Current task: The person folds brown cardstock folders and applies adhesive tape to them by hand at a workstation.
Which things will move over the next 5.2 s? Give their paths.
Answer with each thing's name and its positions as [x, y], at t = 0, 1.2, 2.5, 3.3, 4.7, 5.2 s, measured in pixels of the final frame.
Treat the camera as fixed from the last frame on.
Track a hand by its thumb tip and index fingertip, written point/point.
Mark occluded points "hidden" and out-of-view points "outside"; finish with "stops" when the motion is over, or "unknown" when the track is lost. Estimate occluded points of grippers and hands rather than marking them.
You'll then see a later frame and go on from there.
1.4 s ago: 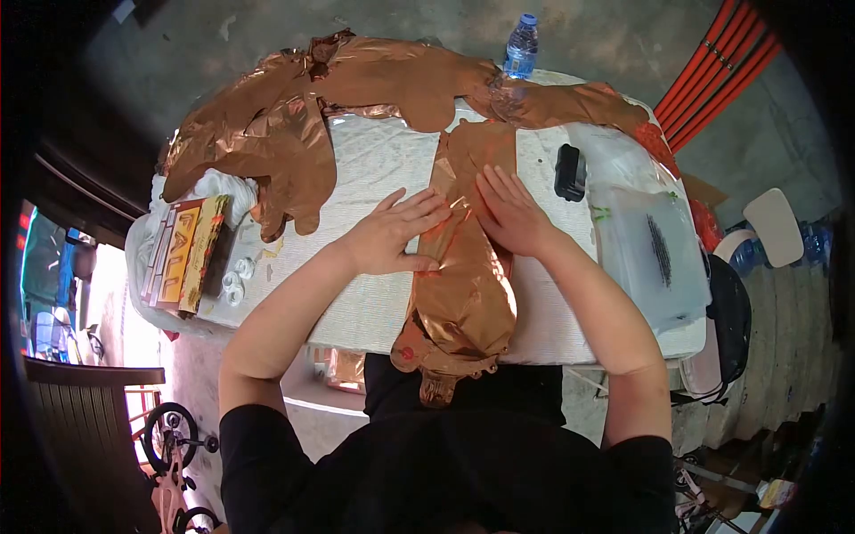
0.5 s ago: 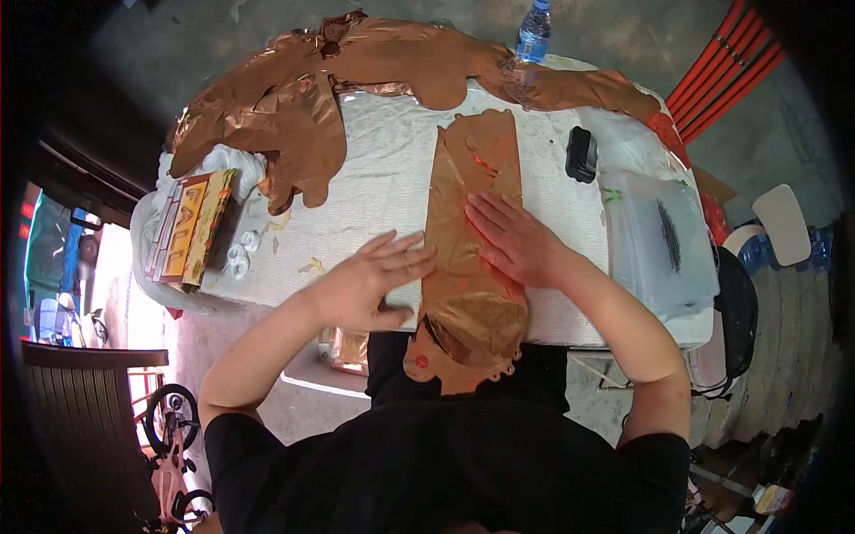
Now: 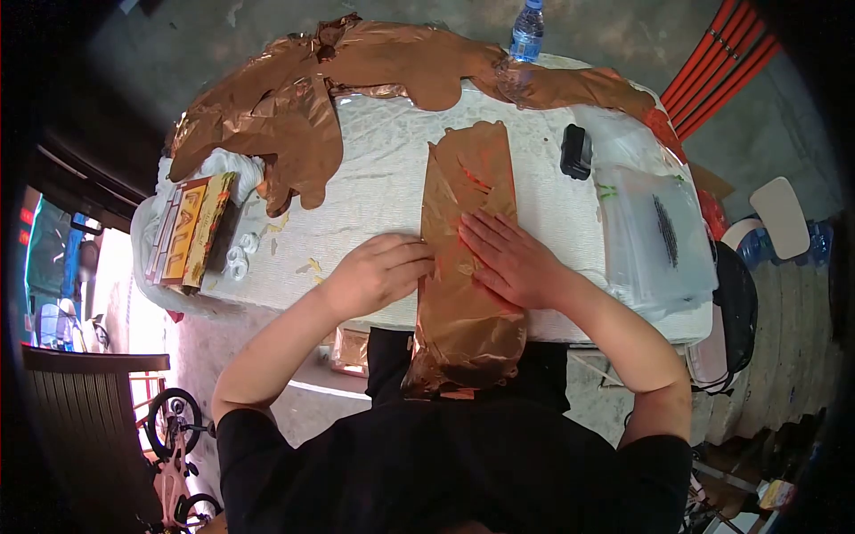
copper foil balloon: [465, 260] [479, 245] [472, 192] stops
left hand: [415, 283]/[430, 264] [424, 238]/[443, 237] [446, 213]/[425, 215] [437, 258]/[446, 232] [429, 262]/[439, 252] [425, 269]/[456, 248]
right hand: [478, 272]/[463, 227] [500, 247]/[491, 242] [503, 218]/[513, 204] [505, 224]/[509, 204] [503, 255]/[512, 199] [494, 242]/[490, 198]

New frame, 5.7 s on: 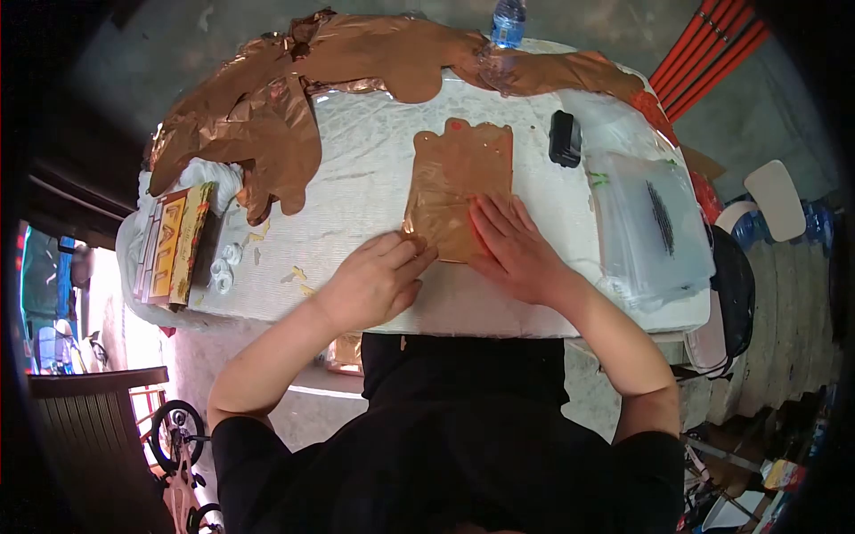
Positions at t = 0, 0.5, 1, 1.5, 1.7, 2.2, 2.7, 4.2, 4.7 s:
left hand: [409, 287]/[434, 252] [402, 243]/[414, 215] [407, 217]/[414, 191] [424, 236]/[435, 196] [433, 242]/[438, 200] [427, 221]/[433, 186] [413, 225]/[427, 202] [436, 197]/[429, 151] [446, 210]/[448, 189]
right hand: [475, 260]/[476, 206] [454, 256]/[464, 198] [454, 257]/[466, 198] [454, 259]/[466, 198] [466, 256]/[466, 198] [488, 240]/[490, 190] stops

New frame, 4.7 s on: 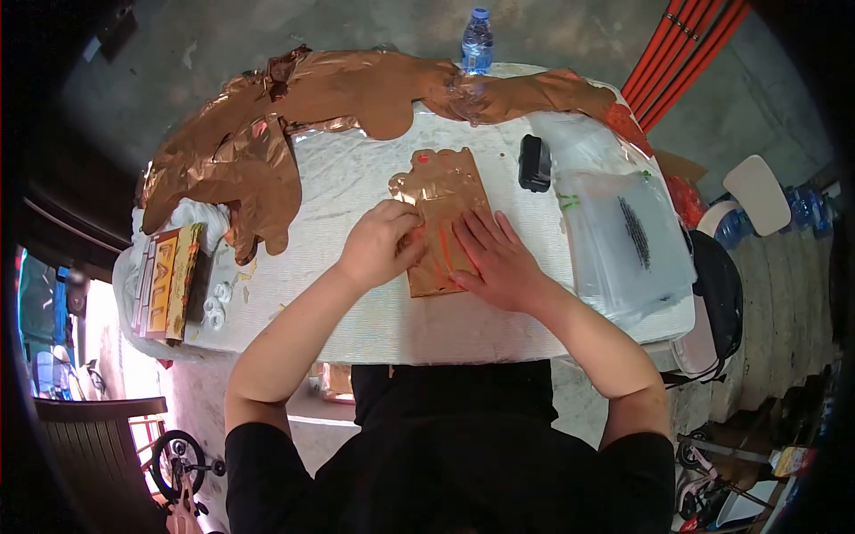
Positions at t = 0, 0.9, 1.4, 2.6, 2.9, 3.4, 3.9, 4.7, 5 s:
copper foil balloon: [442, 222] [450, 225] [451, 222] [445, 261] [443, 263] [441, 265] [447, 294] stops
left hand: [420, 245]/[420, 224] [424, 256]/[425, 220] [425, 257]/[425, 220] [394, 240]/[398, 236] [392, 243]/[389, 239] [389, 242]/[394, 239] [389, 270]/[399, 260] [430, 338]/[433, 294] [429, 334]/[433, 296]
right hand: [456, 274]/[461, 222] [466, 195]/[476, 186] [464, 194]/[470, 192] [459, 232]/[456, 219] [473, 234]/[472, 222] [477, 243]/[477, 235] [485, 262]/[480, 253] [499, 279]/[499, 275] [491, 242]/[479, 226]

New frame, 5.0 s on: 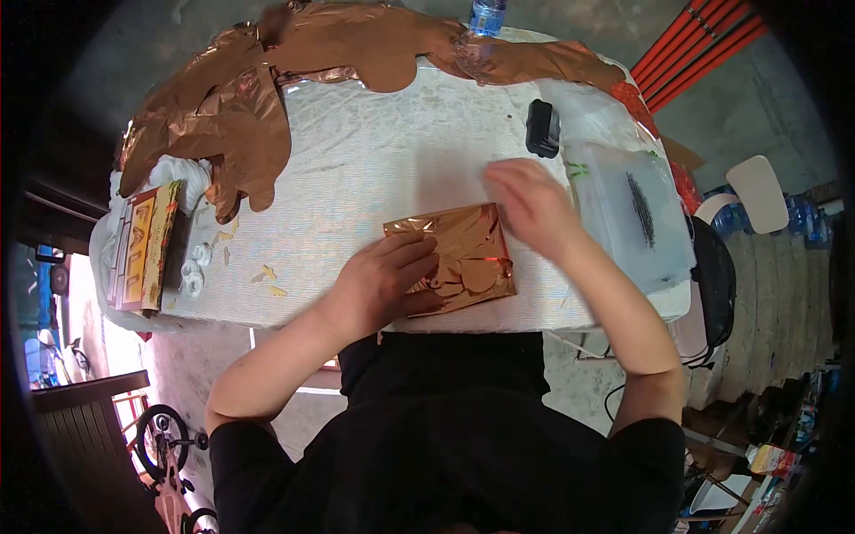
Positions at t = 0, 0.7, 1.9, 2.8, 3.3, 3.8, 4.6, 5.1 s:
left hand: [428, 300]/[434, 258] [417, 315]/[429, 264] [377, 252]/[395, 243] [387, 262]/[398, 248] [389, 258]/[402, 247] [384, 258]/[396, 252] [383, 244]/[401, 232] [393, 251]/[398, 236]
right hand: [498, 204]/[487, 186] [451, 264]/[450, 209] unknown

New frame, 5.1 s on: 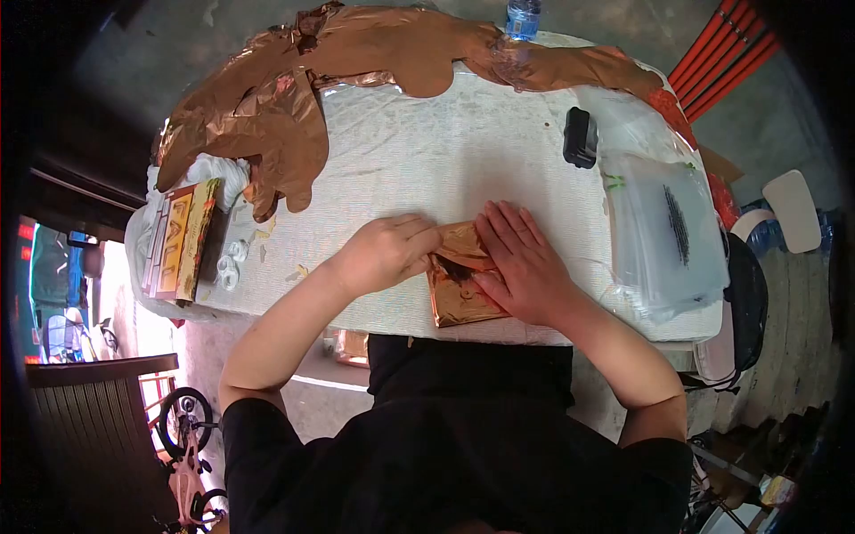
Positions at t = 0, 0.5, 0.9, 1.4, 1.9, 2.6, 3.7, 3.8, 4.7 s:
copper foil balloon: [472, 271] [472, 272] [471, 270] [471, 271] [471, 271] [473, 276] [465, 288] [467, 294] [444, 188]
left hand: [426, 258]/[431, 243] [418, 263]/[451, 242] [419, 260]/[440, 251] [421, 266]/[434, 250] [427, 263]/[438, 248] [454, 317]/[473, 260] [436, 347]/[451, 271] [435, 333]/[450, 278] [416, 231]/[420, 242]

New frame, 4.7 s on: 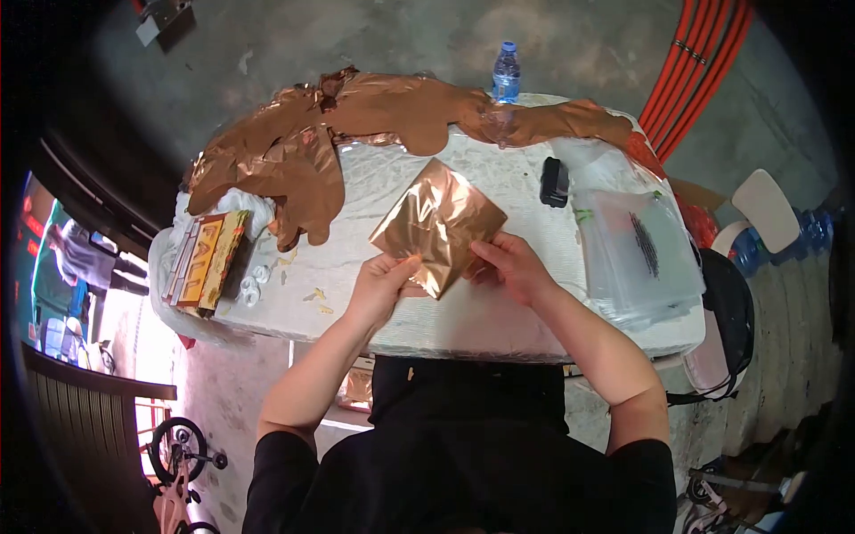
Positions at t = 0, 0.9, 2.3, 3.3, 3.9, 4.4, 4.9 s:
copper foil balloon: [438, 224] [442, 236] [462, 206] [442, 250] stops
printed backing card with gray back: [206, 260] [195, 260] [212, 206] [390, 282] [388, 283] [389, 292] [389, 292]
left hand: [416, 259]/[419, 269] [243, 240]/[231, 229] [167, 167]/[162, 167] [378, 257]/[386, 236] [375, 248]/[371, 258] [364, 257]/[367, 252] [298, 300]/[299, 295]
right hand: [473, 244]/[465, 250] [474, 248]/[468, 252] [500, 220]/[494, 232] [472, 252]/[469, 257] stops

